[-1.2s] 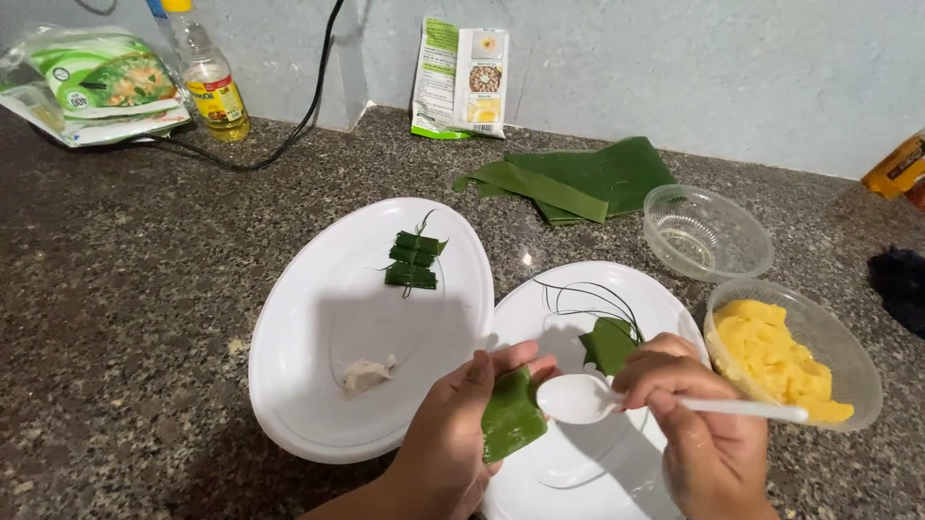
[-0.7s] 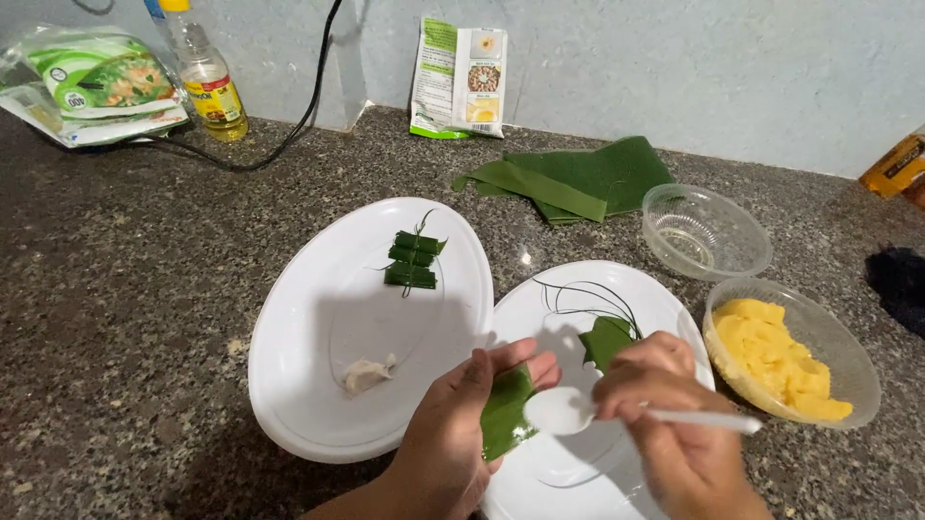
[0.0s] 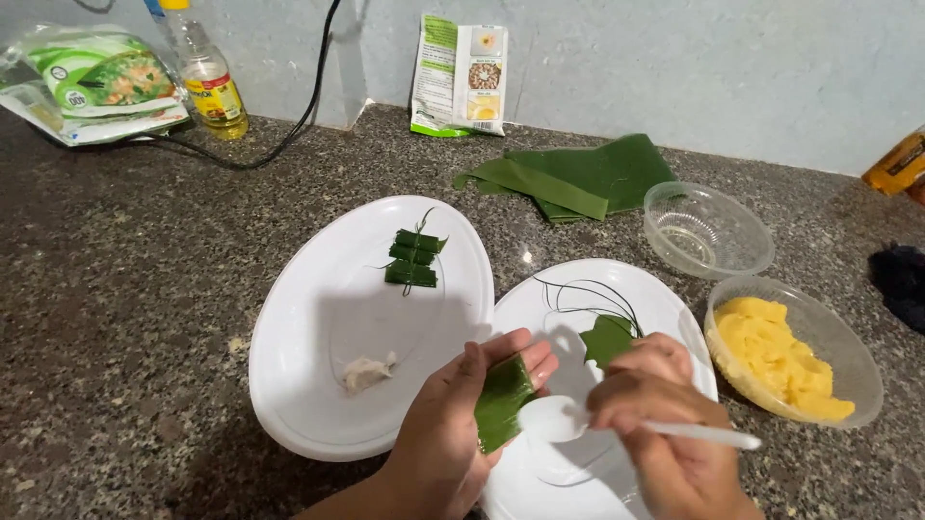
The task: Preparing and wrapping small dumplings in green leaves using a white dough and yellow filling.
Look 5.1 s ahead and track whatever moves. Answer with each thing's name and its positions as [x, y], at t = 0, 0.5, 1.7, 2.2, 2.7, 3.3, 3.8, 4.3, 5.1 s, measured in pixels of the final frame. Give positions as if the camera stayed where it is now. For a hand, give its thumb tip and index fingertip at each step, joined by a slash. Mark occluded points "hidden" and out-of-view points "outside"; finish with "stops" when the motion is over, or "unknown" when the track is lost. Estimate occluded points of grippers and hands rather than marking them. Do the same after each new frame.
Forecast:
white plastic spoon: [633, 425] [637, 427] [702, 365] [631, 375] [682, 333] [519, 353] [424, 319] [422, 333] [440, 312]
small square banana leaf piece: [502, 403] [503, 408] [504, 403] [535, 400] [577, 439] stops
left hand: [471, 344]/[527, 336] [473, 353]/[528, 343] [443, 329]/[523, 341] [464, 337]/[525, 354] [311, 219]/[337, 210] [358, 335]/[360, 332] [347, 370]/[357, 343] [337, 352]/[361, 338] [333, 343]/[363, 324]
right hand: [621, 406]/[589, 422] [627, 419]/[587, 420] [669, 345]/[641, 336] [571, 389]/[590, 378] [655, 326]/[643, 329] [506, 368]/[497, 356] [419, 328]/[407, 326] [414, 337]/[406, 342] [433, 323]/[422, 322]

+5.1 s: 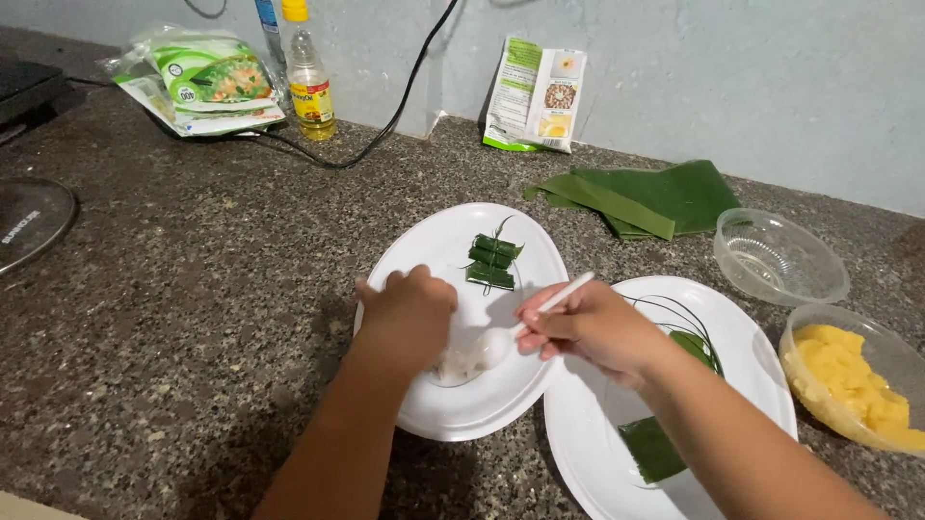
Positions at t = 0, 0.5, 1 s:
white plastic spoon: [535, 313] [639, 336] [548, 349]
small pinch of white dough: hidden [563, 359] [523, 281]
left hand: [425, 335]/[450, 320] [560, 379]/[570, 361] [520, 284]/[529, 260]
right hand: [528, 324]/[517, 322] [640, 332]/[629, 330] [557, 405]/[528, 373]

